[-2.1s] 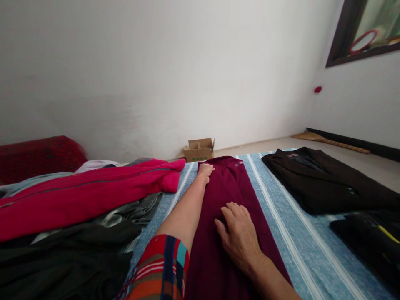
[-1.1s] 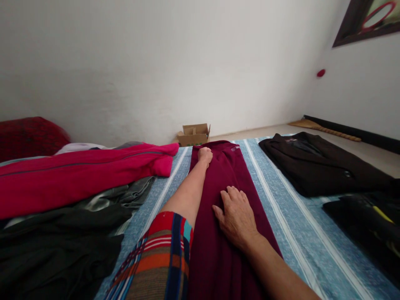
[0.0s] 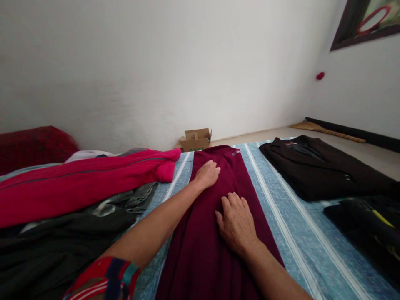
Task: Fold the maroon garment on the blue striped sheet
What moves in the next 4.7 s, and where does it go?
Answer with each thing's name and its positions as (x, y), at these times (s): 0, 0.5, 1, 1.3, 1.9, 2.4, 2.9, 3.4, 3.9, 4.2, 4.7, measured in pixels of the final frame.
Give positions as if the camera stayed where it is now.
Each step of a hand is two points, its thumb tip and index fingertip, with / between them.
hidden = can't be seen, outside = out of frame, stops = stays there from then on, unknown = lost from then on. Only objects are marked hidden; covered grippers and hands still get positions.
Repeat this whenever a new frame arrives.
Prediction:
left hand: (220, 168)/(219, 167) (231, 174)/(220, 167) (232, 173)/(219, 165) (226, 186)/(219, 176) (217, 222)/(213, 204) outside/(209, 280) outside outside outside outside outside
right hand: (220, 211)/(222, 201) (221, 212)/(222, 203) (221, 213)/(223, 203) (221, 213)/(222, 202) (224, 220)/(226, 209) outside/(238, 297) outside outside outside outside outside

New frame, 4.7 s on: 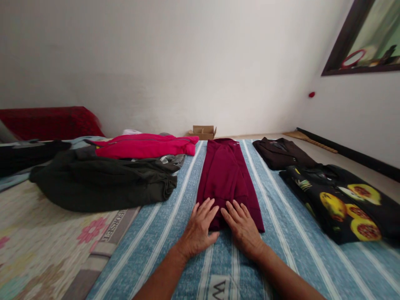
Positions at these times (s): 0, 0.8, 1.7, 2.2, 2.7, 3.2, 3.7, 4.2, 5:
left hand: (213, 231)/(219, 207) (213, 199)/(216, 196) (212, 191)/(214, 194) (210, 194)/(215, 197) (212, 185)/(214, 186) (213, 184)/(216, 183) (210, 210)/(220, 201) (215, 222)/(221, 206) (226, 217)/(230, 208)
right hand: (232, 222)/(220, 210) (231, 200)/(220, 195) (234, 200)/(236, 183) (238, 197)/(240, 194) (237, 186)/(245, 182) (236, 182)/(243, 182) (244, 207)/(243, 206) (258, 221)/(249, 209) (262, 217)/(254, 204)

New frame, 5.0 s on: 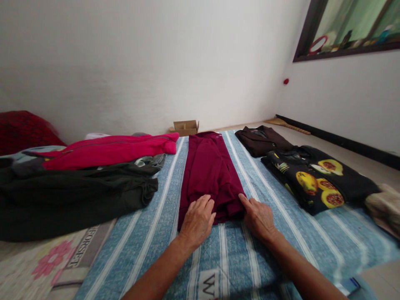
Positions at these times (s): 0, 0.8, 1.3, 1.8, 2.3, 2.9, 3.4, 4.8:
left hand: (212, 213)/(216, 204) (224, 216)/(234, 203) (237, 192)/(238, 192) (234, 188)/(234, 191) (229, 185)/(232, 187) (229, 212)/(228, 210) (234, 211)/(230, 206) (237, 202)/(239, 197)
right hand: (248, 207)/(239, 196) (249, 210)/(242, 193) (249, 210)/(241, 195) (249, 209)/(242, 194) (248, 209)/(240, 193) (248, 211)/(241, 194) (249, 213)/(243, 196) (232, 193)/(226, 187)

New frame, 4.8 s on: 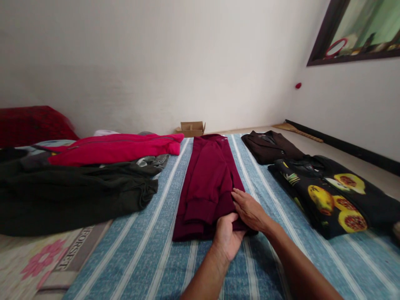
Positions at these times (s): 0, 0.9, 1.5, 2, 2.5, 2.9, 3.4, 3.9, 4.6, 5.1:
left hand: (240, 214)/(242, 209) (245, 242)/(248, 243) (194, 233)/(198, 221) (184, 230)/(192, 223) (179, 224)/(187, 217) (180, 225)/(187, 217) (177, 229)/(184, 221) (176, 232)/(185, 224) stops
right hand: (234, 203)/(228, 195) (232, 210)/(228, 196) (230, 208)/(227, 195) (249, 201)/(242, 195) (244, 207)/(236, 202) (244, 217)/(238, 210) (240, 226)/(234, 216) (240, 226)/(234, 217) (243, 221)/(234, 216) (247, 215)/(239, 210)

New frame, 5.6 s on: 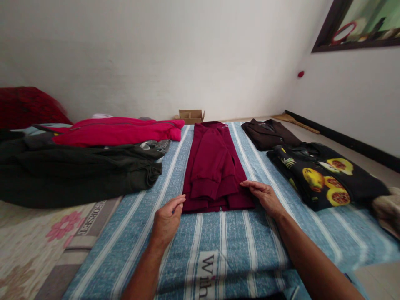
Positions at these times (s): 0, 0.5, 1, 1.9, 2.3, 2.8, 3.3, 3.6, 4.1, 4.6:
left hand: (182, 204)/(187, 200) (181, 204)/(186, 199) (182, 204)/(186, 198) (189, 206)/(195, 201) (187, 205)/(192, 198) (190, 204)/(193, 195) (217, 206)/(216, 183) (216, 197)/(218, 185) (210, 183)/(211, 183) (204, 173)/(207, 172)
right hand: (249, 187)/(243, 184) (248, 189)/(242, 185) (248, 191)/(242, 186) (242, 190)/(238, 187) (237, 182)/(233, 182) (233, 177)/(231, 172) (231, 173)/(230, 172) (230, 171)/(229, 168) (228, 174)/(230, 174) (218, 187)/(214, 190)

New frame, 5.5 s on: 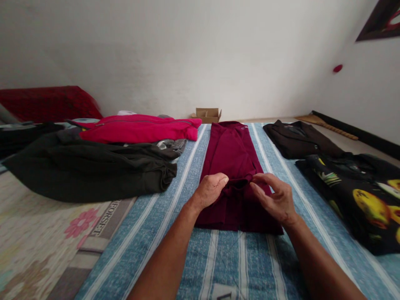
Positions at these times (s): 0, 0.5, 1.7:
left hand: (228, 180)/(231, 186) (224, 175)/(227, 179) (216, 167)/(221, 169)
right hand: (252, 187)/(249, 183) (259, 201)/(251, 202) (231, 187)/(228, 188)

